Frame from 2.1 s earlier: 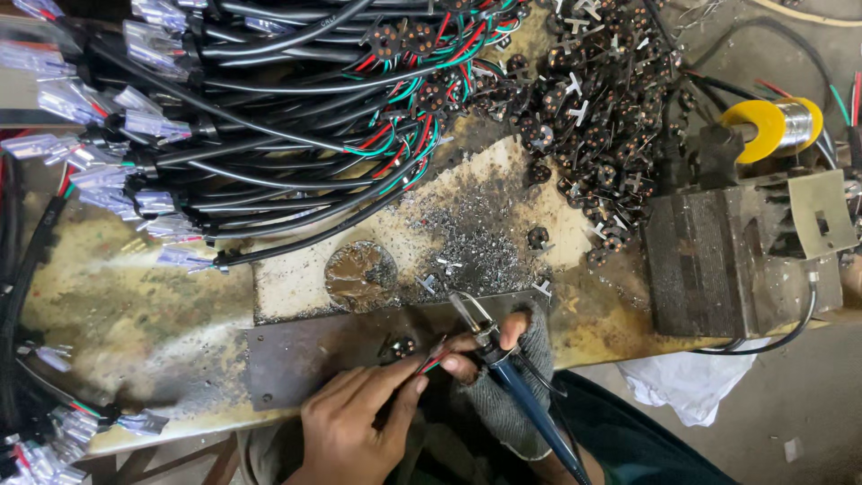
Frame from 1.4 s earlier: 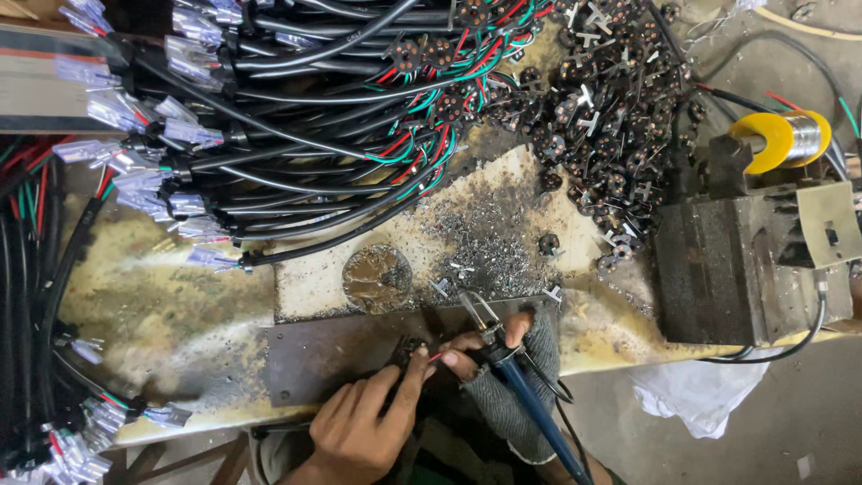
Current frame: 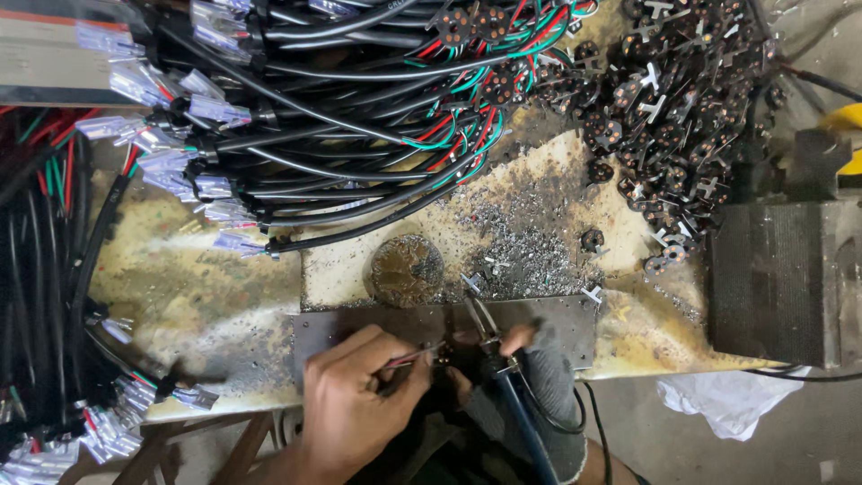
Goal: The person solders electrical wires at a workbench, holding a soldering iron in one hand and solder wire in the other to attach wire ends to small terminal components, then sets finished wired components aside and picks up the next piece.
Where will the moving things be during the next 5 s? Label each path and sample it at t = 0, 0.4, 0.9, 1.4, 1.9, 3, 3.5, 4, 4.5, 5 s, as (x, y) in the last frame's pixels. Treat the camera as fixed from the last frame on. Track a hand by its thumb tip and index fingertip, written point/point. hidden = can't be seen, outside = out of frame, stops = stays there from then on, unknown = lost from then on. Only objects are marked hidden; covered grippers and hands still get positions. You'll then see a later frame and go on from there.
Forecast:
blue-handled soldering iron: (515, 387) (540, 423) (547, 417) (553, 421) (534, 430) (506, 405) (492, 401) (516, 381) (521, 384) (524, 385)
black cable with coloured wires: (374, 381) (384, 385) (388, 388) (388, 386) (388, 387) (387, 386) (387, 385) (389, 382) (387, 387) (341, 379)
small round black terminal: (440, 354) (440, 354) (440, 354) (440, 354) (440, 354) (440, 354) (440, 354) (440, 354) (440, 354) (409, 345)
left hand: (422, 350)/(410, 351) (436, 361)/(427, 359) (442, 360)/(429, 360) (441, 355)/(424, 359) (440, 355)/(426, 356) (440, 353)/(421, 360) (439, 353)/(422, 358) (440, 360)/(418, 358) (440, 367)/(434, 347) (390, 319)/(384, 327)
right hand: (465, 370)/(500, 340) (504, 388)/(515, 384) (513, 383)/(518, 385) (510, 384)/(522, 395) (502, 394)/(516, 396) (492, 391)/(502, 373) (480, 413)/(471, 398) (455, 355)/(493, 343) (460, 352)/(504, 338) (456, 370)/(494, 347)

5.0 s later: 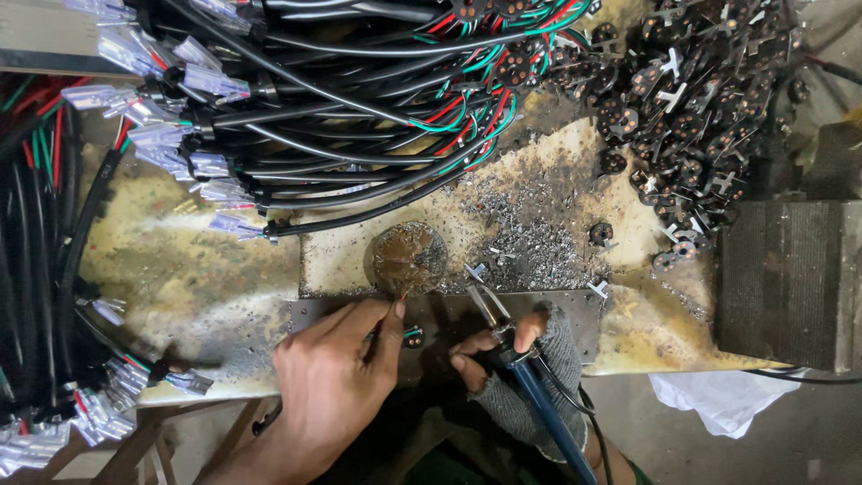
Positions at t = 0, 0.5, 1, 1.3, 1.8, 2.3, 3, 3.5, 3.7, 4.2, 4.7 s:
blue-handled soldering iron: (528, 380) (516, 390) (487, 384) (496, 393) (540, 423) (530, 428) (540, 422) (523, 434) (523, 436) (545, 406) (654, 260)
black cable with coloured wires: (343, 370) (363, 370) (376, 384) (369, 380) (371, 376) (375, 374) (375, 377) (374, 373) (374, 375) (371, 382) (371, 390)
small round black terminal: (414, 337) (434, 364) (439, 352) stops
left hand: (394, 311)/(388, 318) (416, 334)/(406, 339) (433, 362)/(428, 359) (421, 365)/(416, 356) (431, 355)/(417, 352) (431, 357)/(418, 349) (433, 357)/(418, 349) (433, 357)/(417, 351) (433, 357)/(417, 353) (432, 359)/(414, 357) (430, 359)/(413, 363)
right hand: (459, 363)/(499, 341) (443, 375)/(487, 349) (491, 342)/(471, 356) (497, 338)/(480, 365) (492, 390)/(507, 377) (497, 395)/(512, 395) (495, 404)/(507, 401) (500, 397)/(511, 407) (503, 393)/(511, 388) (526, 379)/(535, 361) (614, 224)/(637, 215)

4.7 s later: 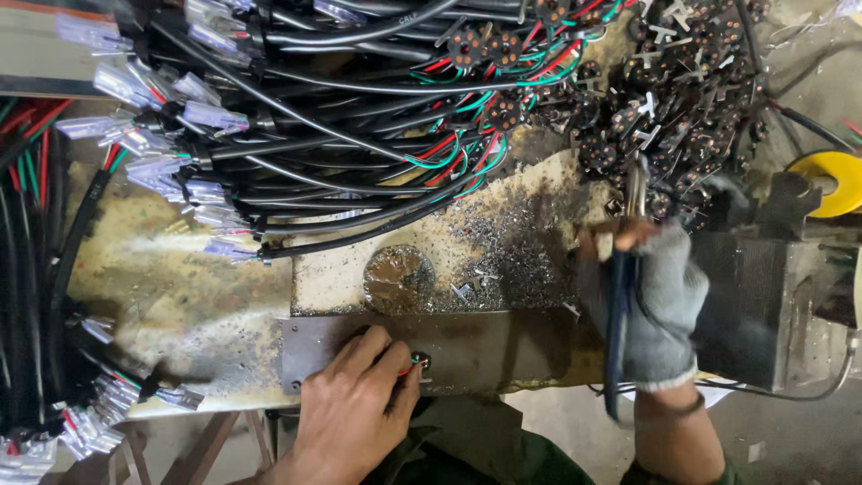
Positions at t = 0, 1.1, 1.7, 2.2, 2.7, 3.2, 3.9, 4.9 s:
blue-handled soldering iron: (624, 283) (568, 384) (500, 387) (503, 380) (493, 377) (506, 378) (509, 387) (518, 381)
black cable with coloured wires: (353, 391) (365, 394) (366, 386) (301, 319) (374, 215) stops
black cable with coloured wires: hidden hidden hidden hidden outside (164, 342) (353, 409) (365, 419)
small round black terminal: (420, 361) (420, 361) (420, 361) (458, 243) hidden hidden hidden hidden
small round black terminal: hidden (529, 329) (452, 354) (452, 351) (437, 341) (444, 343) (437, 353) (437, 353)
left hand: (414, 369)/(397, 372) (428, 372)/(413, 369) (436, 370)/(420, 369) (336, 352)/(341, 312) (71, 345)/(10, 371) (56, 318)/outside (418, 402)/(408, 392) (430, 381)/(427, 365)
right hand: (589, 247)/(611, 240) (524, 351)/(556, 325) (459, 364)/(483, 352) (455, 355)/(493, 345) (445, 345)/(480, 342) (457, 345)/(494, 338) (458, 353)/(492, 337) (458, 362)/(497, 342)

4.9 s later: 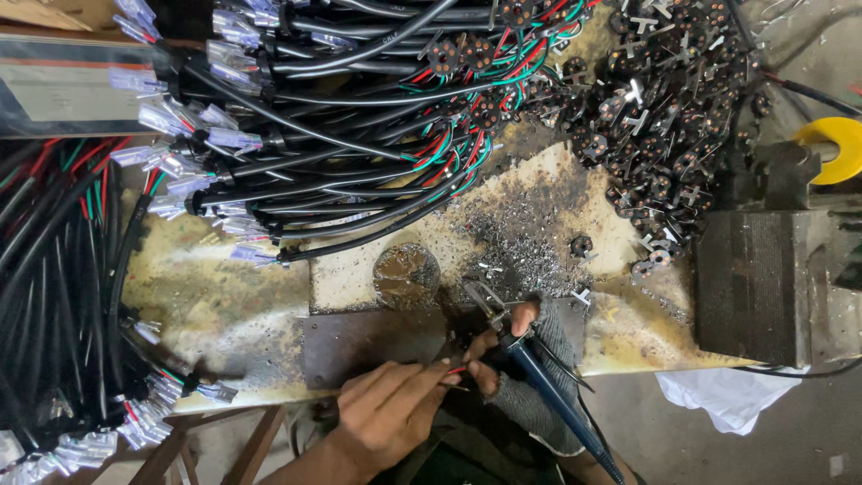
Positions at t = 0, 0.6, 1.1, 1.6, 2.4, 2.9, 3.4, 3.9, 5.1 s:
blue-handled soldering iron: (536, 375) (528, 383) (505, 387) (541, 412) (534, 418) (542, 426) (525, 429) (528, 411) (516, 388)
black cable with coloured wires: (384, 411) (380, 399) (352, 369) (391, 387) stops
small round black terminal: (454, 349) (454, 349) (454, 349) (454, 349) (454, 349) (454, 349) (454, 349) (454, 349) (441, 330)
left hand: (444, 374)/(440, 358) (438, 364)/(431, 350) (402, 324)/(391, 330) (444, 363)/(438, 356) (447, 362)/(437, 354) (448, 362)/(436, 354) (448, 358)/(436, 353) (448, 359)/(433, 354) (444, 360)/(437, 341)
right hand: (476, 359)/(512, 337) (465, 357)/(474, 350) (501, 352)/(495, 355) (506, 385)/(521, 374) (497, 394)/(511, 391) (516, 390)/(524, 384) (498, 398)/(511, 390) (503, 385)/(511, 377) (487, 362)/(506, 352)

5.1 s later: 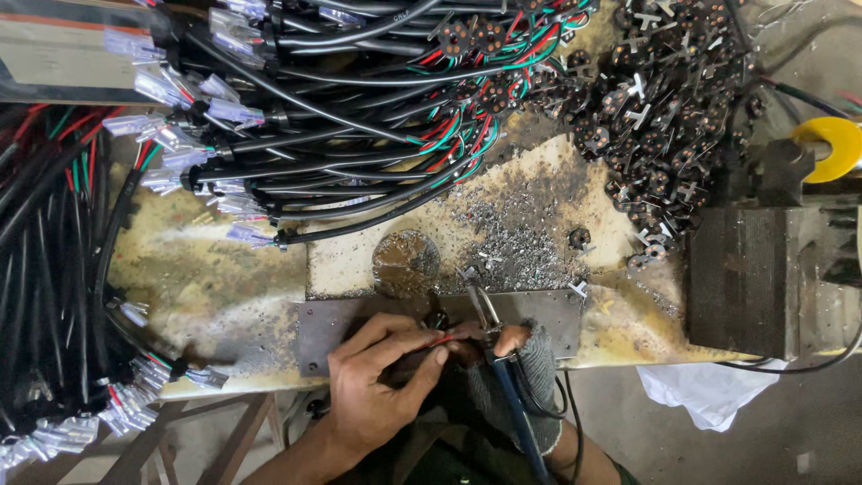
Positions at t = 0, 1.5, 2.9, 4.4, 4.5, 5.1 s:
blue-handled soldering iron: (508, 381) (489, 387) (508, 426) (531, 411) (518, 415) (529, 407)
black cable with coloured wires: (384, 370) (361, 379) (364, 371) stops
small round black terminal: (436, 321) (428, 339) stops
left hand: (439, 350)/(432, 331) (424, 364)/(422, 356) (430, 349)/(415, 348) stops
right hand: (479, 356)/(498, 345) (459, 365)/(469, 354) (471, 398)/(486, 389) (481, 392)/(493, 383) (486, 391)/(497, 380) (489, 368)/(505, 361)

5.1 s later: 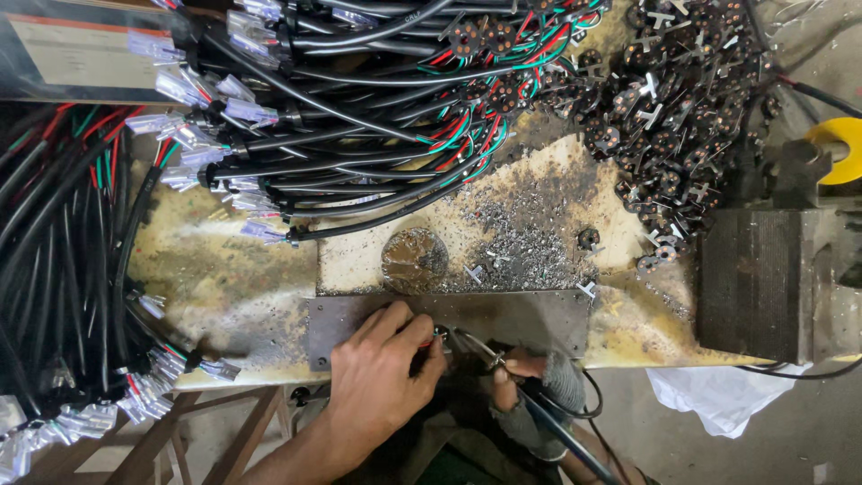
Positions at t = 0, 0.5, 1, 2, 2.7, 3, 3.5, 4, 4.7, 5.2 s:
blue-handled soldering iron: (536, 407) (643, 267) (660, 262) (578, 320) (549, 371) (552, 388) (507, 370) (501, 366) (506, 357) (503, 359)
black cable with coloured wires: (372, 366) (372, 366) (376, 372) (377, 365) (375, 361) (377, 360) (375, 363) (372, 363) (377, 171) (377, 171)
small round black terminal: hidden hidden hidden (543, 272) (499, 300) (481, 312) (453, 330) (454, 327) (459, 314) (454, 316)
left hand: (438, 345)/(422, 343) (437, 343)/(422, 344) (440, 348)/(427, 347) (440, 343)/(422, 346) (438, 339)/(421, 342) (439, 338)/(423, 342) (439, 340)/(425, 342) (436, 338)/(414, 334) (269, 262)/(222, 209) (99, 308)/(79, 330)
right hand: (497, 368)/(513, 361) (610, 215)/(651, 216) (613, 216)/(693, 192) (592, 266)/(588, 279) (547, 330)/(555, 313) (539, 332)/(551, 316) (464, 341)/(496, 329) (498, 326)/(493, 327) (478, 324)/(494, 322) (466, 323)/(495, 315)

